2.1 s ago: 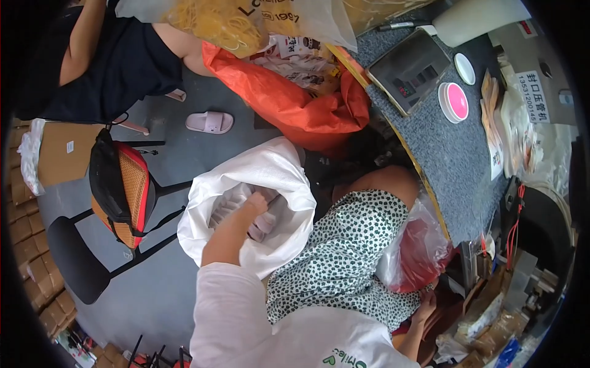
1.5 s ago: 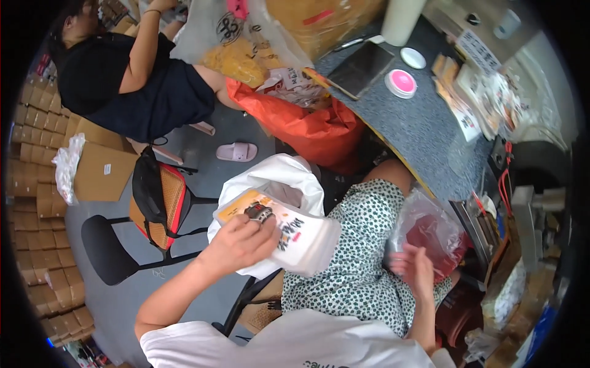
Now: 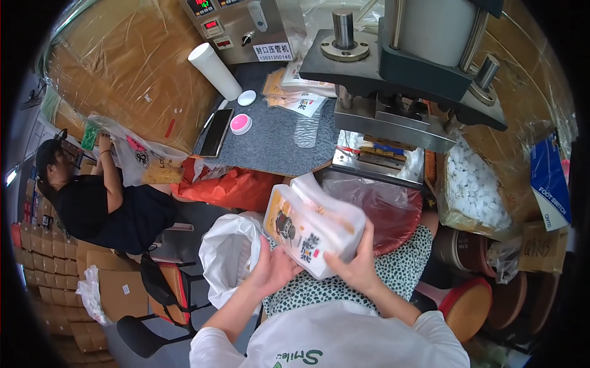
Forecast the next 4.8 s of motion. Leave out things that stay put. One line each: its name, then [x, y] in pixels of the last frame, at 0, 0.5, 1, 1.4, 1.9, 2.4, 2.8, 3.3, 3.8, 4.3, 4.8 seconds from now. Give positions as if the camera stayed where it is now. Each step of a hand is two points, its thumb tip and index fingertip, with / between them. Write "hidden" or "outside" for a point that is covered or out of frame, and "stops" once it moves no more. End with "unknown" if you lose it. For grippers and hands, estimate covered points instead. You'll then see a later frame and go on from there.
stack of printed pouches: [312, 227] [292, 232] [289, 240] [339, 220] [337, 239] [337, 237] [335, 242] [330, 203] [311, 201] [274, 111] [292, 88]
left hand: [264, 234]/[305, 232] [272, 228]/[298, 233] [263, 225]/[276, 220] [212, 223]/[259, 214] [285, 262]/[298, 229] [292, 263]/[305, 234] [293, 269]/[306, 237] [310, 257]/[288, 230] [257, 245]/[258, 214] [250, 139]/[248, 118] [286, 101]/[277, 91]
right hand: [325, 254]/[353, 213] [287, 292]/[298, 257] [310, 253]/[280, 259] [330, 241]/[332, 210] [341, 247]/[334, 227] [338, 246]/[328, 236] [349, 237]/[339, 240] [328, 239]/[330, 231] [391, 240]/[384, 243] unknown

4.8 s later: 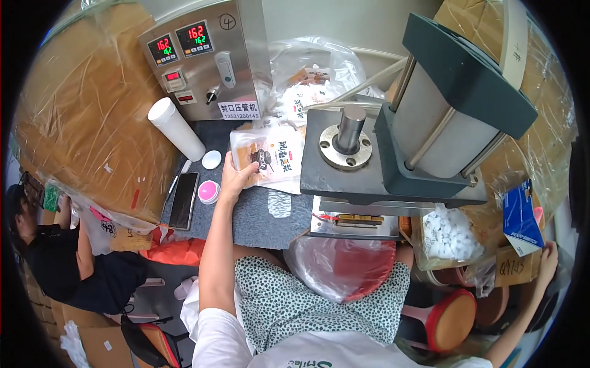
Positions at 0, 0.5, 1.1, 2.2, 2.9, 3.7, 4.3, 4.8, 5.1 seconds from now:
stack of printed pouches: [267, 159] [270, 172] [256, 184] [296, 207] stops
printed pouch: hidden hidden hidden [282, 229] [347, 272] [356, 251] [329, 255] stops
white plastic spout: hidden hidden hidden hidden [356, 262] [341, 269] [333, 274] stops
left hand: [256, 163]/[245, 151] [280, 182]/[270, 145] [291, 192]/[280, 171] [276, 248]/[278, 223] [317, 275]/[328, 263] [343, 239]/[348, 244] [296, 258]/[283, 250] [312, 263]/[308, 248] [308, 269]/[301, 254]
right hand: [550, 246]/[550, 248] [552, 256]/[556, 250] [444, 250]/[445, 241] [436, 239]/[439, 235] [374, 265]/[372, 256] [376, 283]/[383, 273] [370, 279]/[387, 262] [357, 255]/[362, 244] [361, 261]/[363, 255]

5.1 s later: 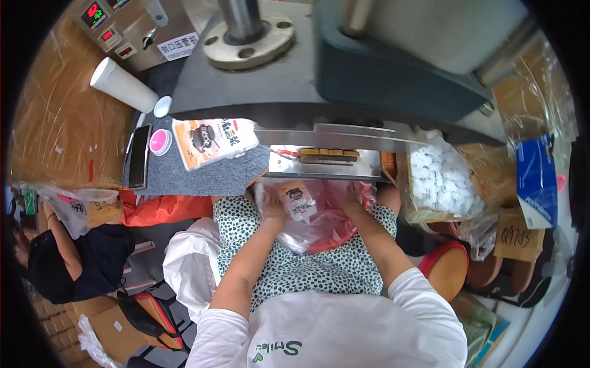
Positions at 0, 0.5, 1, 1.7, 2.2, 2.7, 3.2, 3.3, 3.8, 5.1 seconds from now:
red basin with plastic liner: [314, 213] [310, 210] [329, 218] [329, 218] [329, 218] [310, 212] [311, 209] [327, 214] stops
printed pouch: hidden hidden [227, 162] [324, 216] [331, 199] [333, 199] [333, 199] [333, 199] [333, 199] hidden
printed pouch: hidden hidden hidden hidden hidden hidden hidden hidden [215, 148] [325, 207]
white plastic spout: hidden hidden [421, 187] [346, 204] hidden hidden hidden hidden hidden hidden
white plastic spout: hidden hidden hidden hidden hidden hidden hidden hidden [417, 185] [336, 157]
left hand: [286, 213]/[278, 197] [304, 229]/[303, 220] [261, 188]/[245, 157] [306, 223]/[311, 214] [322, 171]/[325, 177] [293, 243]/[287, 228] [298, 245]/[293, 230] [301, 243]/[300, 231] [249, 142]/[238, 119] [330, 190]/[333, 195]
right hand: [344, 202]/[346, 195] [348, 252]/[343, 238] [424, 189]/[423, 180] [345, 213]/[341, 194] [364, 241]/[364, 239] [356, 204]/[370, 187] [349, 231]/[346, 222] [358, 271]/[350, 266] [419, 191]/[422, 183] [381, 194]/[383, 175]

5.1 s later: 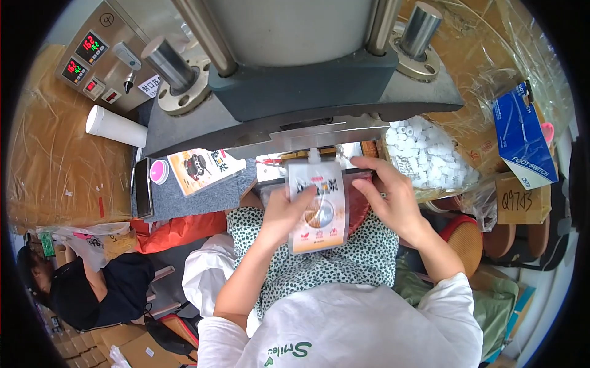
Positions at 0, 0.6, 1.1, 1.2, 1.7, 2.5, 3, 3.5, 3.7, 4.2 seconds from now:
printed pouch: hidden [221, 178] [262, 209] [277, 213] [314, 197] [310, 192] hidden hidden hidden hidden
printed pouch: hidden hidden hidden hidden hidden [228, 190] [284, 210] [316, 214] [314, 197] [315, 194]
white plastic spout: hidden [395, 154] [303, 192] [302, 197] hidden hidden hidden hidden hidden hidden
white plastic spout: hidden hidden hidden hidden hidden [414, 147] [310, 191] [317, 164] hidden hidden
left hand: [313, 188]/[319, 192] [255, 201]/[234, 177] [249, 227]/[253, 209] [262, 226]/[267, 211] [306, 178]/[314, 184] [230, 215]/[229, 199] [264, 229]/[266, 211] [311, 203]/[312, 210] [305, 176]/[313, 181] [231, 214]/[227, 201]
right hand: [359, 182]/[358, 164] [400, 163]/[396, 147] [315, 198]/[307, 187] [318, 203]/[307, 191] [388, 160]/[388, 147] [411, 149]/[412, 143] [321, 203]/[315, 191] [342, 183]/[347, 152] [383, 161]/[384, 154] [400, 164]/[399, 159]

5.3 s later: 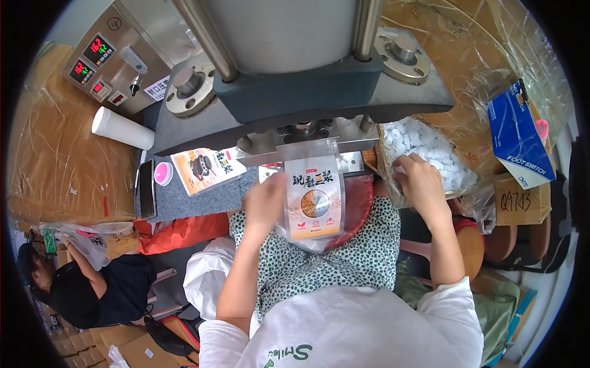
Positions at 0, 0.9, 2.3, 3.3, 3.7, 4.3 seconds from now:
printed pouch: hidden [312, 216] [312, 192] hidden hidden hidden
printed pouch: hidden hidden [260, 209] [321, 207] [314, 200] [313, 195]
white plastic spout: hidden hidden [358, 189] [335, 183] hidden hidden
left hand: [283, 186]/[274, 182] [304, 224]/[300, 221] [249, 227]/[253, 208] [317, 216]/[312, 212] [306, 180]/[314, 186] [243, 227]/[246, 209]
right hand: [402, 175]/[400, 166] [326, 198]/[321, 187] [360, 195]/[354, 182] [334, 189]/[331, 176] [393, 163]/[389, 149] [339, 200]/[329, 187]

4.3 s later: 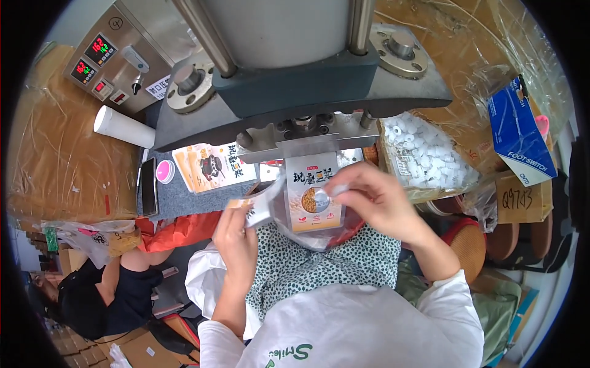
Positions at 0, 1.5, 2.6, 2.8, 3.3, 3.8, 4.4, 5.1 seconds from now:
printed pouch: [257, 205] [325, 190] hidden hidden hidden hidden hidden hidden
printed pouch: hidden [259, 208] [314, 194] [314, 194] hidden hidden hidden hidden
printed pouch: hidden hidden [222, 174] [228, 199] [314, 215] [312, 192] hidden hidden
printed pouch: hidden hidden hidden hidden hidden hidden [272, 212] [316, 204]
white plastic spout: [337, 190] [320, 155] hidden hidden hidden hidden hidden hidden
white plastic spout: hidden hidden hidden [380, 167] [319, 175] hidden hidden hidden
white plastic spout: hidden hidden hidden hidden hidden hidden [310, 197] [336, 188]
left hand: [244, 224]/[247, 206] [252, 223]/[256, 207] [260, 196]/[243, 173] [233, 210]/[232, 204] [308, 212]/[305, 213] [242, 163]/[223, 151] [263, 225]/[268, 211] [305, 212]/[303, 206]
right hand: [339, 196]/[329, 183] [343, 196]/[338, 183] [399, 160]/[397, 148] [382, 174]/[378, 163] [332, 189]/[329, 164] [397, 159]/[394, 146] [312, 208]/[312, 188] [334, 198]/[337, 182]

